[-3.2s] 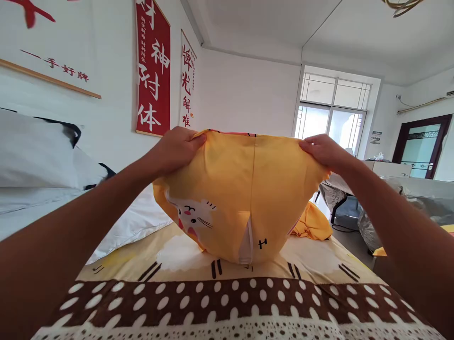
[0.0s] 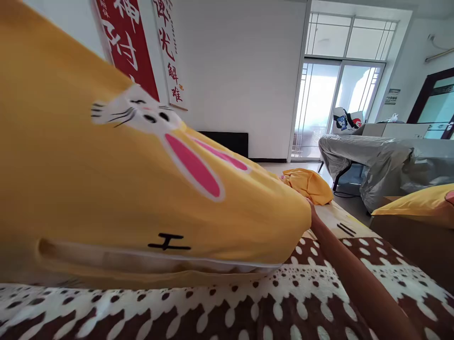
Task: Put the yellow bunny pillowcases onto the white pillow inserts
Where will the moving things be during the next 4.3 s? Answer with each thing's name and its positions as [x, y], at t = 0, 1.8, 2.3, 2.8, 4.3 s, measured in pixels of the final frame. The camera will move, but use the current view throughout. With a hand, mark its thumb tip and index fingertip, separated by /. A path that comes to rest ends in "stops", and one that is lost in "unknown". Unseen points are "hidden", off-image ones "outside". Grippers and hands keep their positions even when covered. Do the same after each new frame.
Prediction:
pillow in yellow bunny pillowcase: [135, 194] [193, 202] [209, 222] [213, 214] [223, 217]
right hand: [296, 194]/[290, 201] [327, 155]/[336, 154] [331, 169]/[327, 171] [322, 162]/[326, 171] [323, 207]/[326, 219]

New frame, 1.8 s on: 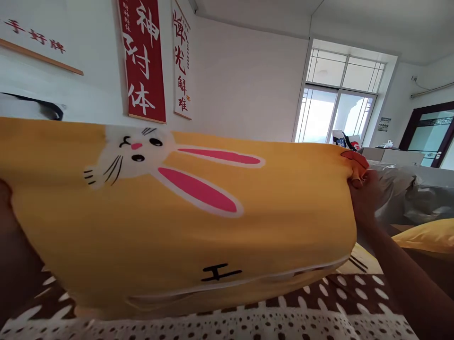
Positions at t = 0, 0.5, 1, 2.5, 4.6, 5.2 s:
pillow in yellow bunny pillowcase: [192, 222] [208, 246] [215, 238] [224, 242] [207, 240] [217, 248]
right hand: [345, 178]/[354, 178] [347, 194]/[341, 195] [341, 187]/[344, 196] [338, 236]/[341, 250] [375, 159]/[375, 174] [352, 217]/[338, 213]

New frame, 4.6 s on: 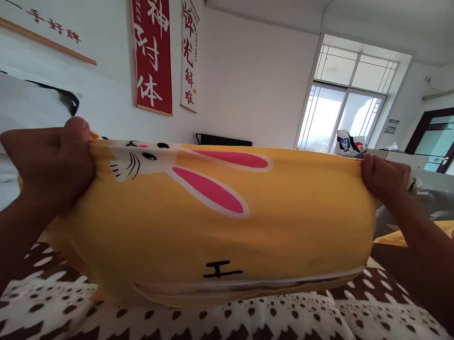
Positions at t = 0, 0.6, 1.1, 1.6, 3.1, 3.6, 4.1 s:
pillow in yellow bunny pillowcase: [213, 222] [218, 236] [223, 237] [216, 270] [206, 233] [214, 212] [218, 270]
left hand: [71, 128]/[81, 153] [98, 188]/[112, 186] unknown
right hand: [368, 160]/[367, 174] [344, 213]/[332, 210] [319, 205]/[322, 216] [306, 233]/[304, 234] [294, 204]/[306, 211] [276, 197]/[290, 211] [286, 242]/[294, 250]

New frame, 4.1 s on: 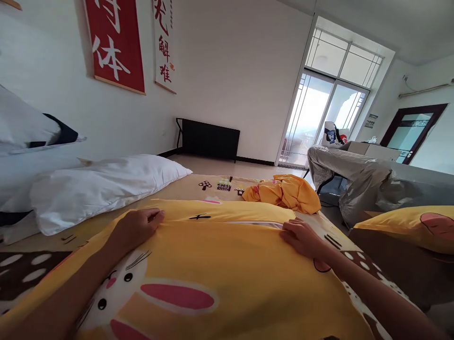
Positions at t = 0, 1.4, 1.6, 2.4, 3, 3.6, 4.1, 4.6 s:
pillow in yellow bunny pillowcase: [206, 269] [207, 245] [202, 253] [213, 267] [211, 277] [194, 182] [213, 228] [216, 201]
left hand: [164, 215]/[153, 228] [268, 241]/[258, 251] [257, 239]/[257, 238] [180, 235]/[173, 242] [160, 217]/[159, 220] unknown
right hand: [279, 235]/[287, 242] [274, 237]/[273, 241] [284, 233]/[279, 239] [287, 239]/[287, 244] [289, 227]/[289, 239] [302, 197]/[310, 206] [282, 275]/[281, 260] [310, 197]/[304, 197]

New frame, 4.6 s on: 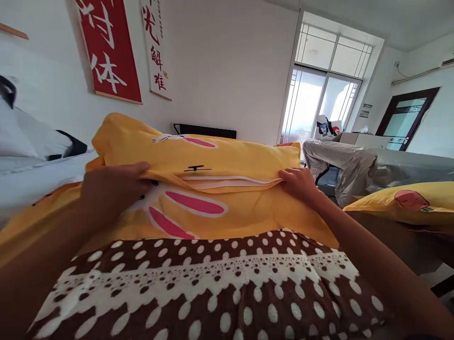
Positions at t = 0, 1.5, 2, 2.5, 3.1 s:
pillow in yellow bunny pillowcase: [206, 187] [195, 216] [208, 214] [201, 219] [199, 228]
left hand: [149, 178]/[142, 179] [261, 236]/[255, 239] unknown
right hand: [286, 181]/[283, 181] [254, 224]/[258, 220] [264, 225]/[256, 220] [272, 204]/[265, 205] [276, 200]/[271, 199]

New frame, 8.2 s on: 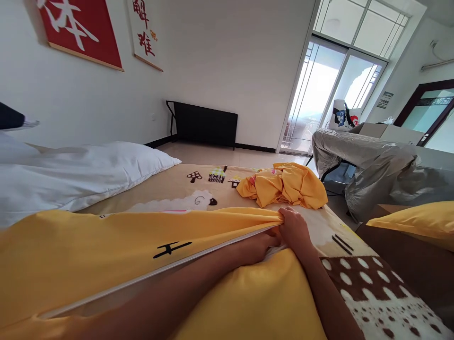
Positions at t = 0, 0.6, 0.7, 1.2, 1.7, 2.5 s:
pillow in yellow bunny pillowcase: [170, 269] [173, 257] [173, 258] [173, 261] stops
left hand: [279, 254]/[284, 259] [273, 244]/[279, 241] [274, 241]/[280, 237] [274, 235]/[278, 224] [275, 245]/[285, 238] [274, 232]/[278, 225]
right hand: [287, 224]/[279, 222] [280, 225]/[271, 215] [280, 225]/[271, 216] stops

